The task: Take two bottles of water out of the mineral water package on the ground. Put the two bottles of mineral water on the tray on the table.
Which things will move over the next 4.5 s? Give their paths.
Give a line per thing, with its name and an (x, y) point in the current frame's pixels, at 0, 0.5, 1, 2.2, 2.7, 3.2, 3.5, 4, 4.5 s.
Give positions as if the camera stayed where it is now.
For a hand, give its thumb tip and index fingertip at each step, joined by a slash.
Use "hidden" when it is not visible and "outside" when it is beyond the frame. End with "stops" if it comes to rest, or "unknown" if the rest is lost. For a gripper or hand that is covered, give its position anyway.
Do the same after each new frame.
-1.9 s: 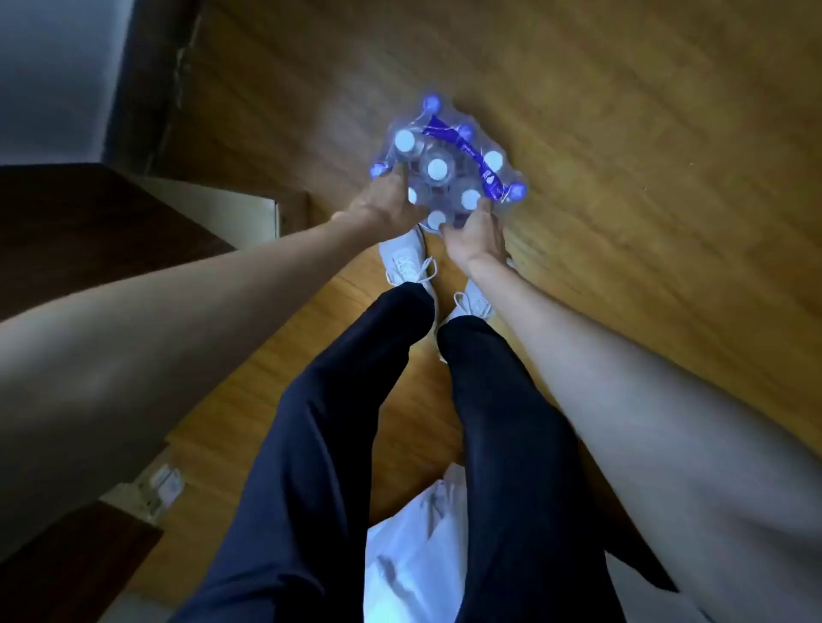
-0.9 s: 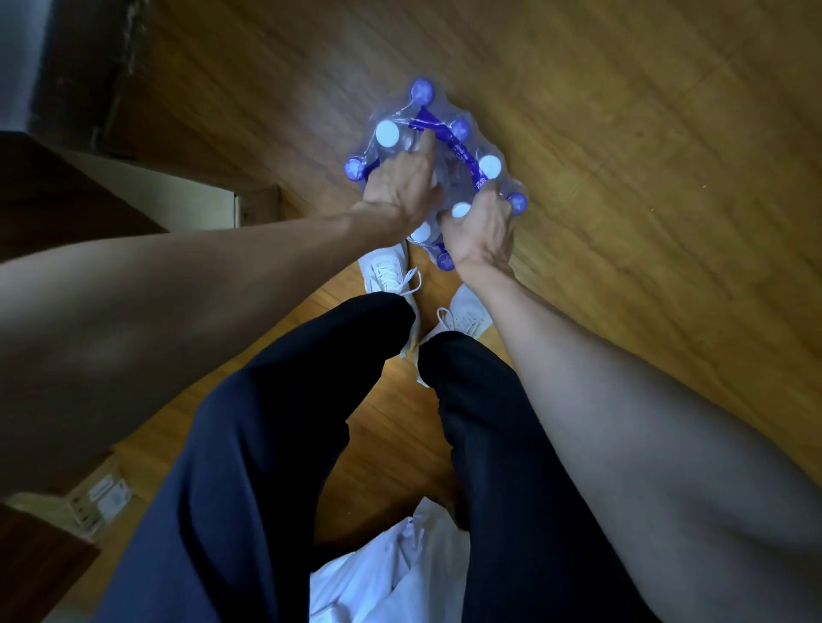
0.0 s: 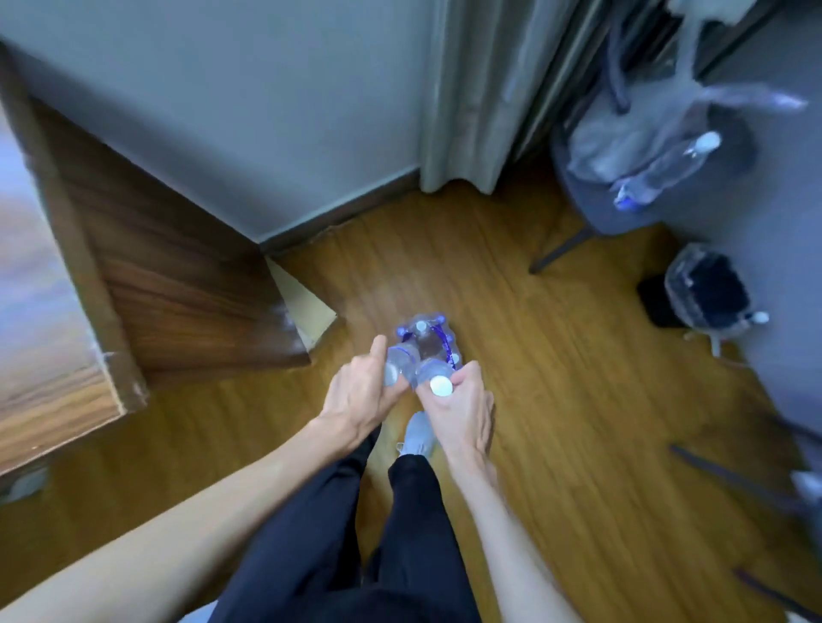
clear water bottle with blue label: (401, 364) (124, 494) outside outside outside hidden outside outside outside
clear water bottle with blue label: (434, 376) (207, 472) outside outside hidden hidden outside outside outside
left hand: (406, 373)/(381, 359) (161, 485)/(104, 498) outside outside outside outside outside outside outside
right hand: (426, 385)/(451, 386) (203, 480)/(241, 457) outside outside outside outside outside outside outside

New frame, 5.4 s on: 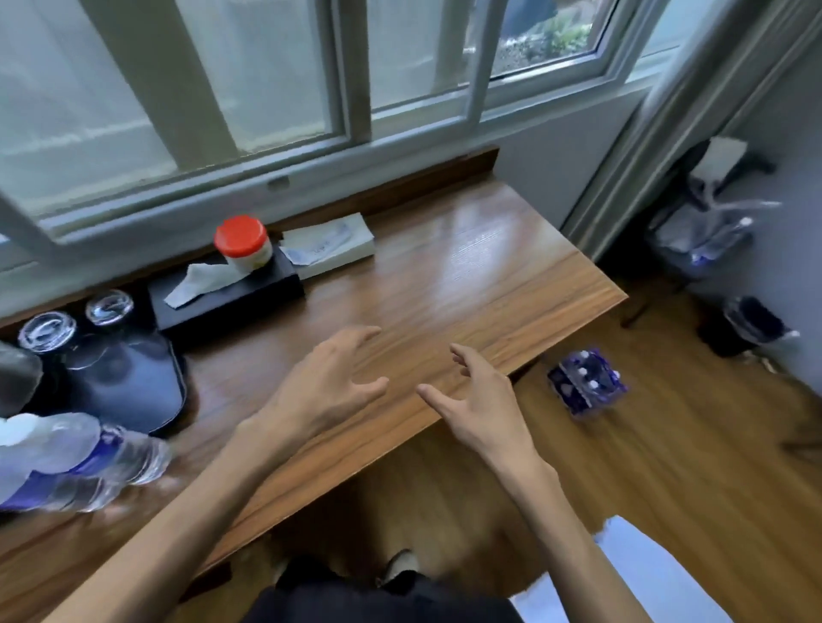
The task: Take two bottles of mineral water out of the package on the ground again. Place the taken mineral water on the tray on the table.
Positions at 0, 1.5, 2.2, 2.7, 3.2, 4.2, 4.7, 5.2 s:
clear water bottle with blue label: hidden (589, 369) (589, 369) (601, 362) (614, 355) (709, 286) (646, 351) (542, 467)
clear water bottle with blue label: hidden (599, 382) (599, 382) (593, 385) (630, 362) (732, 280) (675, 331) (570, 433)
left hand: (391, 376)/(379, 320) (681, 310)/(668, 298) (598, 363)/(589, 358) (585, 374)/(581, 367) (617, 355)/(607, 346) (719, 281)/(709, 281) (649, 342)/(645, 350) (530, 441)/(527, 471)
right hand: (418, 384)/(451, 337) (698, 327)/(706, 330) (604, 372)/(607, 375) (589, 381)/(599, 383) (631, 361)/(636, 366) (722, 285)/(735, 277) (668, 336)/(659, 323) (555, 446)/(544, 418)

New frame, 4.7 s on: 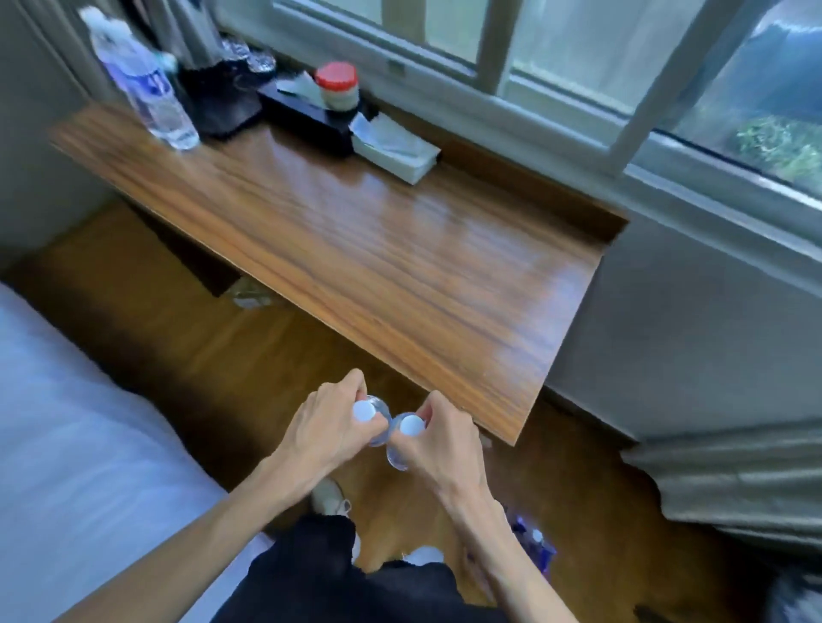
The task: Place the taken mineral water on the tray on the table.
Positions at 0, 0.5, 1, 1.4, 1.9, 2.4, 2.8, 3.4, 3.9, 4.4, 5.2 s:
clear water bottle with blue label: (372, 419) (143, 291) (34, 141) outside outside outside outside (44, 29) (28, 28) outside outside
clear water bottle with blue label: (406, 439) (165, 291) (58, 131) (8, 22) outside outside outside (49, 27) (30, 6) outside outside
left hand: (381, 415)/(359, 403) (188, 282)/(155, 279) (83, 156)/(54, 155) (52, 67)/(24, 58) (55, 33)/(37, 24) (64, 34)/(55, 26) (69, 33)/(61, 22) (100, 102)/(114, 76) (92, 101)/(105, 94) (70, 1)/outside (200, 40)/(192, 32)
right hand: (389, 427)/(418, 426) (175, 289)/(213, 287) (88, 157)/(114, 148) (55, 69)/(82, 67) (52, 29)/(79, 43) (71, 28)/(84, 36) (70, 33)/(96, 44) (97, 101)/(144, 99) (99, 98)/(129, 90) (153, 49)/(187, 50) (198, 42)/(229, 47)

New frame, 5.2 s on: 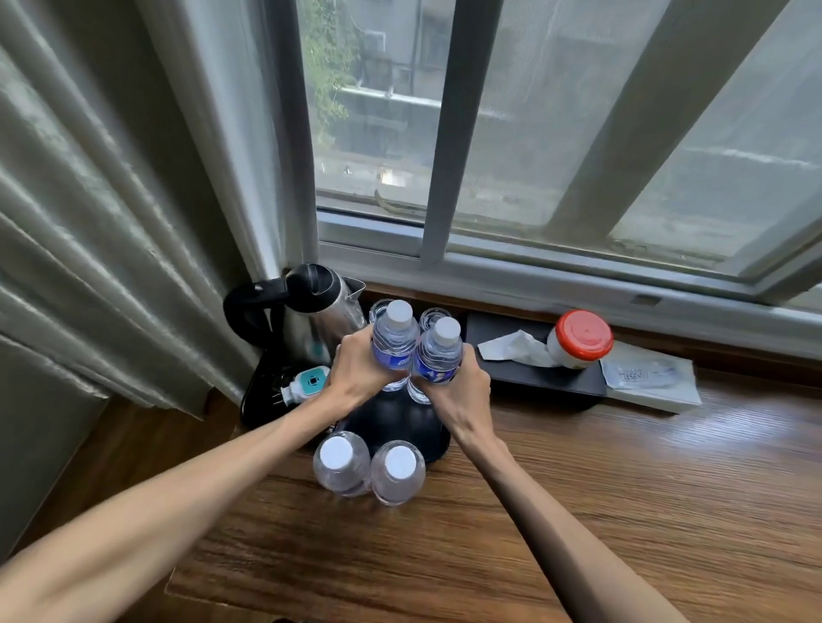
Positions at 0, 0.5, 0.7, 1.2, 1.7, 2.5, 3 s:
clear water bottle with blue label: (343, 464) (343, 464) (343, 464) (343, 464) (343, 466) (380, 372) (377, 370)
clear water bottle with blue label: (397, 473) (397, 473) (397, 473) (397, 473) (396, 473) (426, 381) (423, 379)
clear water bottle with blue label: (394, 344) (392, 329) (391, 332) (380, 336) stops
clear water bottle with blue label: (435, 360) (431, 337) (431, 340) (421, 344) stops
left hand: (412, 366)/(389, 356) (418, 355)/(390, 335) (420, 357)/(380, 331) (301, 411)/(327, 390) (367, 497)/(349, 451) (404, 401)/(381, 377) (401, 396)/(378, 372)
right hand: (413, 372)/(445, 355) (405, 357)/(437, 336) (401, 359)/(437, 336) (452, 470)/(436, 421) (364, 496)/(397, 448) (394, 396)/(424, 381) (391, 391)/(425, 374)

